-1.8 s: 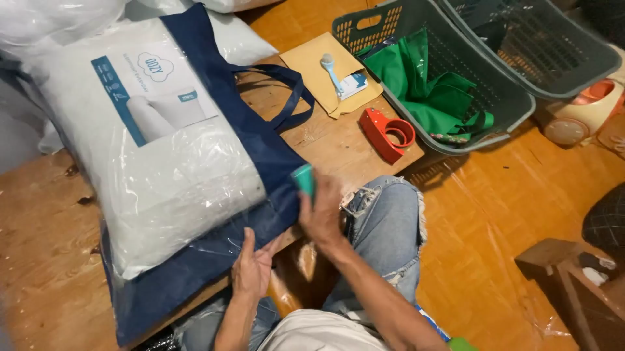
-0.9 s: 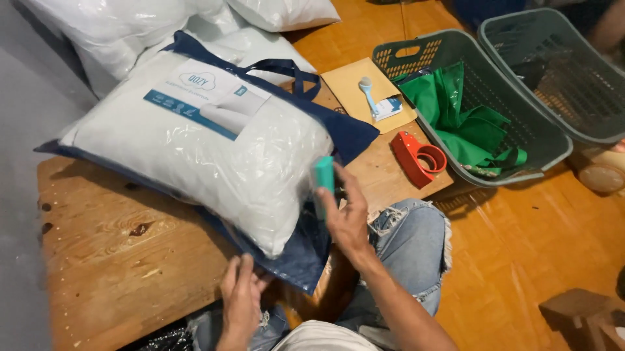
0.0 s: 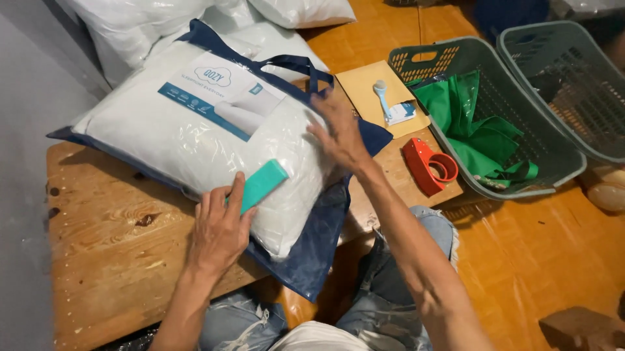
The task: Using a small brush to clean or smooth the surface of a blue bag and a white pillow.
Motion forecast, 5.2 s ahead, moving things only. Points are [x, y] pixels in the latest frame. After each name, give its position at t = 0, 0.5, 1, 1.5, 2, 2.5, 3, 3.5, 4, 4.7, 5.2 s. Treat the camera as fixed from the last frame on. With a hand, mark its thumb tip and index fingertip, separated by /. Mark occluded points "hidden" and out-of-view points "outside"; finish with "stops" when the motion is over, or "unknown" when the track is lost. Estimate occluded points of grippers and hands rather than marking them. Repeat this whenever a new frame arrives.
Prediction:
white pillow in blue and clear bag: [223, 137] [230, 139] [233, 133] [229, 137] [232, 135] [234, 137] [231, 137] [237, 139] [232, 135] [227, 143] [232, 139]
small teal brush: [261, 185] [228, 119] [227, 165] [266, 243] [230, 200] [265, 238] [299, 238] [255, 135] [305, 232] [272, 266] [182, 121]
left hand: [255, 206]/[242, 175] [232, 138]/[217, 109] [230, 183]/[205, 151] [269, 263]/[261, 228] [239, 213]/[219, 193] [275, 254]/[256, 238] [301, 253]/[293, 227] [258, 151]/[248, 124] [303, 250]/[291, 221] [271, 278]/[265, 254] [196, 134]/[165, 110]
right hand: [307, 125]/[311, 100] [314, 147]/[311, 125] [317, 145]/[315, 123] [318, 146]/[316, 125] [320, 143]/[318, 122] [321, 147]/[321, 127] [322, 150]/[320, 126] [328, 148]/[317, 129] [326, 149]/[318, 132] [321, 152]/[314, 133] [316, 157]/[309, 136]

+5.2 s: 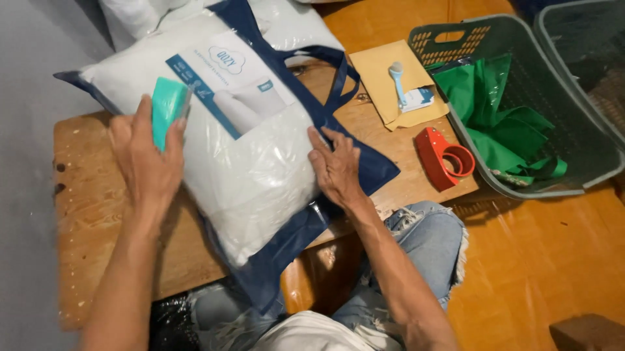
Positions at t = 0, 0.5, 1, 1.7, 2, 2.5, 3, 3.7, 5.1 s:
white pillow in blue and clear bag: [223, 129] [222, 125] [213, 132] [204, 139] [197, 137] [214, 140] [212, 143] [204, 152] [206, 164]
small teal brush: [168, 109] [293, 213] [276, 214] [210, 88] [244, 184] [318, 165] [302, 211] [306, 122] [284, 115]
left hand: [183, 123]/[150, 97] [299, 226]/[294, 194] [281, 212]/[273, 185] [255, 238]/[219, 183] [235, 246]/[202, 182] [240, 222]/[242, 184] [238, 213]/[237, 185] [146, 218]/[101, 218] [217, 255]/[201, 240]
right hand: [311, 152]/[306, 129] [286, 218]/[270, 179] [281, 225]/[284, 196] [216, 98]/[209, 74] [255, 194]/[240, 170] [319, 178]/[325, 151] [298, 222]/[306, 200] [302, 133]/[314, 106] [283, 128]/[290, 101]

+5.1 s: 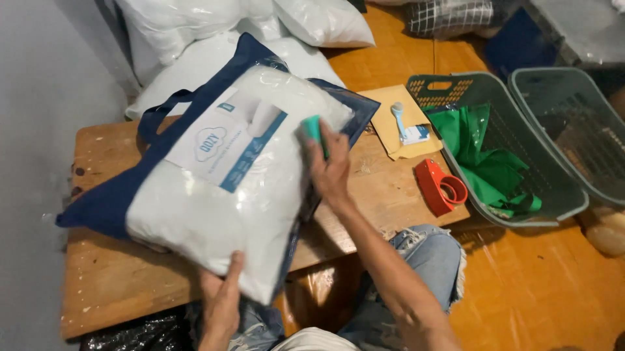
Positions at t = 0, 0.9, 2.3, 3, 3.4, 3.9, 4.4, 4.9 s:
white pillow in blue and clear bag: [234, 171] [244, 165] [243, 172] [251, 169] [250, 170] [246, 177] [239, 169] [232, 172]
small teal brush: [313, 132] [219, 198] [227, 75] [137, 188] [134, 236] [199, 263] [226, 268] [251, 149]
left hand: [239, 258]/[220, 244] [232, 256]/[205, 238] [247, 259]/[216, 240] [251, 254]/[229, 244] [233, 238]/[233, 229] [164, 279]/[206, 250] [199, 244]/[201, 232] [190, 250]/[135, 255]
right hand: [311, 143]/[320, 120] [229, 214]/[218, 190] [226, 85]/[231, 68] [147, 195]/[137, 180] [149, 248]/[130, 227] [212, 269]/[190, 258] [238, 264]/[223, 253] [254, 165]/[255, 138]

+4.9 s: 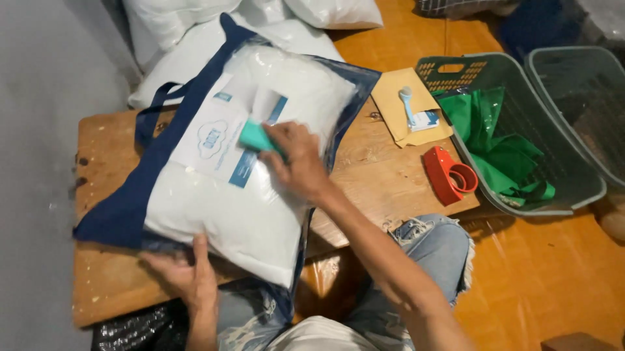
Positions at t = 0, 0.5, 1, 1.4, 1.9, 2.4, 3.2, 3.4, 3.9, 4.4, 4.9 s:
white pillow in blue and clear bag: [239, 161] [244, 159] [252, 146] [243, 146] [245, 146] [246, 145] [245, 152] [247, 148] [247, 145] stops
small teal brush: [258, 137] [270, 194] [262, 281] [294, 189] [331, 134] [324, 171] [274, 164] [259, 280] [248, 247] [307, 168] [254, 292]
left hand: [199, 238]/[145, 244] [207, 213]/[187, 174] [252, 145]/[249, 123] [271, 161]/[243, 119] [269, 162]/[242, 120] [270, 160]/[243, 118] [239, 138]/[242, 118] [235, 138]/[242, 118] [234, 135]/[243, 118] [271, 167]/[239, 117] [231, 183]/[197, 146]
right hand: [261, 154]/[262, 126] [283, 208]/[279, 181] [278, 282]/[258, 265] [293, 203]/[296, 182] [326, 149]/[334, 126] [323, 190]/[330, 162] [279, 181]/[279, 160] [272, 287]/[254, 268] [250, 228]/[263, 258] [303, 182]/[312, 160] [272, 292]/[255, 277]

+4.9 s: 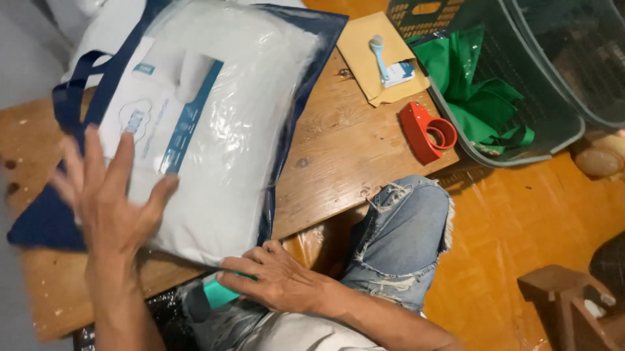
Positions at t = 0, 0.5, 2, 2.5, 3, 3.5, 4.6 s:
white pillow in blue and clear bag: [186, 127] [213, 103] [215, 112] [201, 105] [213, 114] [205, 112] [202, 106]
small teal brush: [221, 292] [299, 213] [176, 237] [166, 271] [283, 245] [232, 241] [302, 233]
left hand: [177, 177]/[130, 137] [234, 140]/[196, 111] [124, 239]/[124, 233] [169, 240]/[181, 230] [185, 238]/[197, 233] [216, 233]/[237, 223] [258, 214]/[258, 209]
right hand: [241, 287]/[220, 275] [308, 224]/[294, 204] [185, 225]/[177, 224] [187, 250]/[160, 250] [288, 235]/[279, 233] [251, 242]/[232, 226] [308, 252]/[303, 219]

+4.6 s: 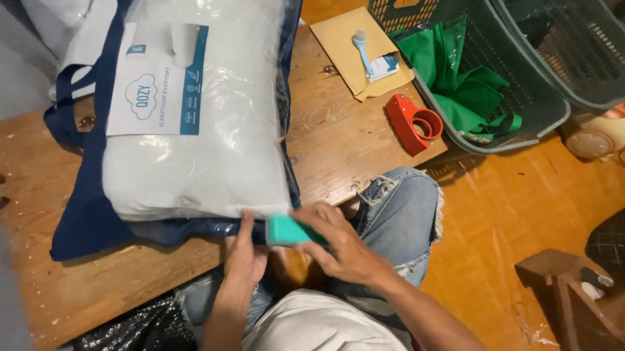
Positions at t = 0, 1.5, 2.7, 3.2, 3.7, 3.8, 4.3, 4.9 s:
white pillow in blue and clear bag: [186, 112] [209, 108] [212, 108] [207, 94] [200, 83] [200, 81] [205, 85] [207, 94]
small teal brush: [289, 231] [334, 145] [315, 217] [294, 185] [261, 134] [260, 150] [266, 191] [245, 191]
left hand: [248, 216]/[248, 211] [288, 188]/[288, 195] [244, 159]/[211, 110] [244, 147]/[203, 98] [242, 131]/[204, 88] [238, 129]/[206, 89] [231, 124]/[210, 96] [228, 129]/[201, 75]
right hand: [296, 249]/[290, 217] [326, 156]/[350, 124] [334, 224]/[311, 207] [302, 198]/[293, 172] [268, 142]/[261, 122] [273, 151]/[263, 138] [287, 198]/[263, 177] [259, 199]/[243, 179]

